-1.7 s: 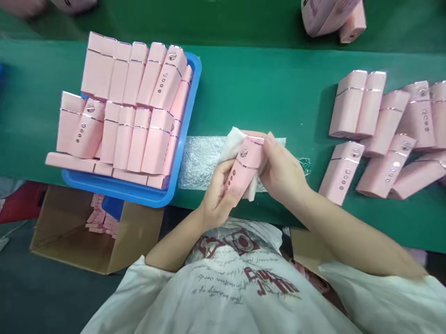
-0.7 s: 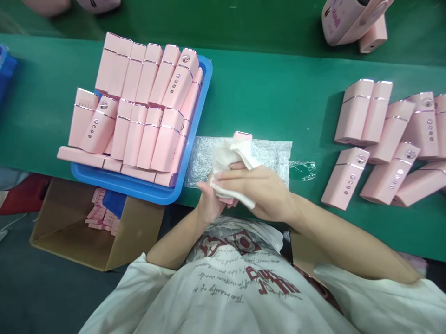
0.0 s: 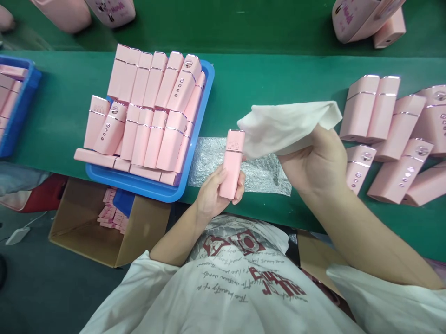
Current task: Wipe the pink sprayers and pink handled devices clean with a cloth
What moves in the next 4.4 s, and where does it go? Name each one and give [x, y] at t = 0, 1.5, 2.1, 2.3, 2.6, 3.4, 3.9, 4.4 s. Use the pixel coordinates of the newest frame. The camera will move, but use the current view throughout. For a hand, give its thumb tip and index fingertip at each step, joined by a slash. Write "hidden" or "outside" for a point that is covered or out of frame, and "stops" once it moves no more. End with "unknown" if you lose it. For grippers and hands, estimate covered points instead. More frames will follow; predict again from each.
white cloth: [289, 127] [225, 196] [255, 159] [253, 172] [302, 133] [284, 150] [305, 127] [277, 223]
pink sprayer: [232, 164] [233, 165] [223, 168] [230, 177] [285, 135] [340, 103] stops
pink sprayer: [171, 141] [171, 141] [171, 141] [171, 141] [171, 141] [171, 139] [238, 168] [226, 163]
left hand: [232, 167]/[244, 167] [215, 152]/[236, 171] [221, 159]/[239, 174] [228, 167]/[245, 185] [238, 176]/[250, 166] [175, 155]/[166, 137] [240, 163]/[243, 147] [195, 146]/[233, 151]
right hand: [302, 119]/[282, 121] [229, 203]/[215, 197] [249, 149]/[248, 145] [231, 175]/[234, 174] [279, 129]/[282, 133] [269, 135]/[274, 143] [300, 126]/[290, 118] [274, 226]/[251, 221]

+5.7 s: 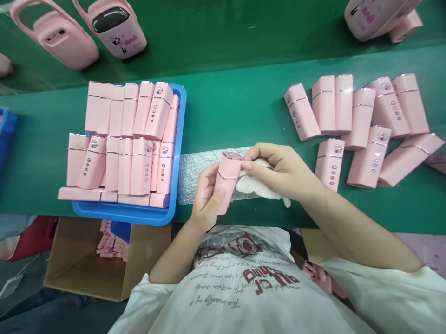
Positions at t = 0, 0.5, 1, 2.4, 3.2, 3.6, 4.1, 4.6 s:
white cloth: [258, 183] [258, 185] [259, 185] [260, 191] [265, 186] [265, 189] [261, 191] [270, 192]
pink sprayer: [226, 183] [227, 184] [228, 184] [220, 182] [224, 182] [226, 182] [228, 191] [217, 185]
right hand: [241, 165]/[243, 170] [245, 171]/[246, 173] [244, 165]/[250, 175] [236, 176]/[234, 178] [247, 162]/[248, 171] [242, 165]/[244, 172] [236, 170]/[248, 175] [245, 187]/[236, 166]

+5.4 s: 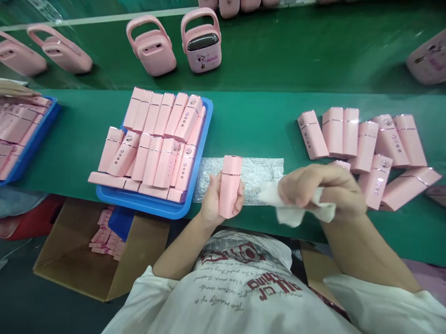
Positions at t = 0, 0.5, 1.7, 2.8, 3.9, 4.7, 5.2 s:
white cloth: [296, 204] [257, 192] [275, 44] [194, 38] [322, 140] [301, 167] [395, 163]
pink sprayer: [230, 186] [236, 192] [226, 204] hidden [229, 203] [231, 201] [231, 199]
pink handled device: [203, 45] [203, 45] [229, 61] [229, 129] stops
pink handled device: [153, 49] [153, 49] [153, 49] [163, 53] [236, 90] stops
left hand: [213, 172]/[237, 184] [230, 190]/[239, 175] [220, 185]/[241, 185] unknown
right hand: [304, 193]/[290, 207] [238, 177]/[254, 183] [238, 45]/[241, 41] [166, 43]/[162, 31] [321, 110]/[319, 87] [299, 172]/[287, 167] outside/[413, 114]

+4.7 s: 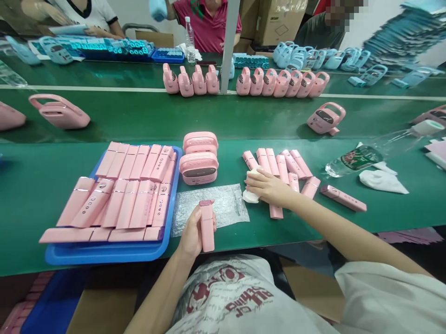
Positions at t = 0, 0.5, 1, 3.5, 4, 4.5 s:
white cloth: [252, 189] [293, 179] hidden hidden hidden hidden
left hand: [202, 207]/[213, 202] [203, 207]/[212, 200] [195, 201]/[212, 204] [205, 210]/[214, 208] [212, 213]/[214, 213] [210, 208]/[217, 210]
right hand: [252, 193]/[244, 191] [313, 155]/[291, 153] unknown

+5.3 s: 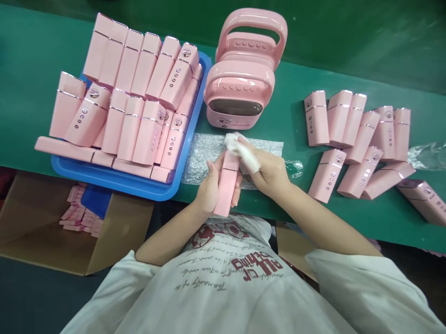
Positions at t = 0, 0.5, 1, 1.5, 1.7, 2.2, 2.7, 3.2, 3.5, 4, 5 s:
white cloth: [242, 152] [232, 164] [275, 141] [240, 164] [280, 135] [241, 167] [238, 167] [245, 172] [244, 172] [277, 141] [246, 174]
pink sprayer: [227, 184] [226, 190] [228, 188] [224, 197] [231, 189] [229, 193] [228, 196] [221, 195] [224, 196] [230, 191] [228, 199]
left hand: [209, 156]/[244, 166] [211, 156]/[240, 187] [216, 157]/[237, 146] [210, 158]/[242, 161] [215, 161]/[240, 149] unknown
right hand: [244, 169]/[231, 150] [241, 173]/[225, 157] [279, 145]/[279, 172] [246, 179]/[232, 173] [284, 138]/[276, 158] [244, 183]/[232, 167] [244, 176]/[237, 152] [247, 175]/[237, 163] [249, 175]/[236, 166] [281, 141]/[266, 142] [250, 177]/[238, 170]

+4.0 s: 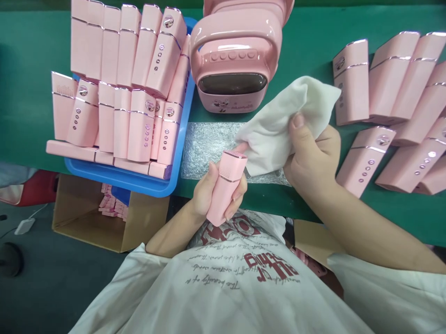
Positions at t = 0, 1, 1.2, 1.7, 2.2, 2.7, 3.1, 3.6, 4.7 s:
white cloth: [286, 123] [243, 168] [289, 130] [282, 136] [265, 143] [263, 144] [263, 144] [261, 145] [262, 140]
left hand: [215, 155]/[253, 152] [228, 165]/[239, 198] [219, 165]/[243, 197] [219, 162]/[242, 195] [228, 162]/[249, 184] [228, 160]/[249, 177] [227, 160]/[249, 179] [227, 159]/[247, 187] [226, 160]/[245, 189]
right hand: [291, 122]/[271, 125] [250, 171]/[233, 165] [290, 125]/[288, 157] [273, 143]/[273, 163] [247, 164]/[253, 158] [245, 163]/[255, 162] [245, 166]/[258, 166] [244, 167]/[255, 164] [245, 163]/[241, 158]

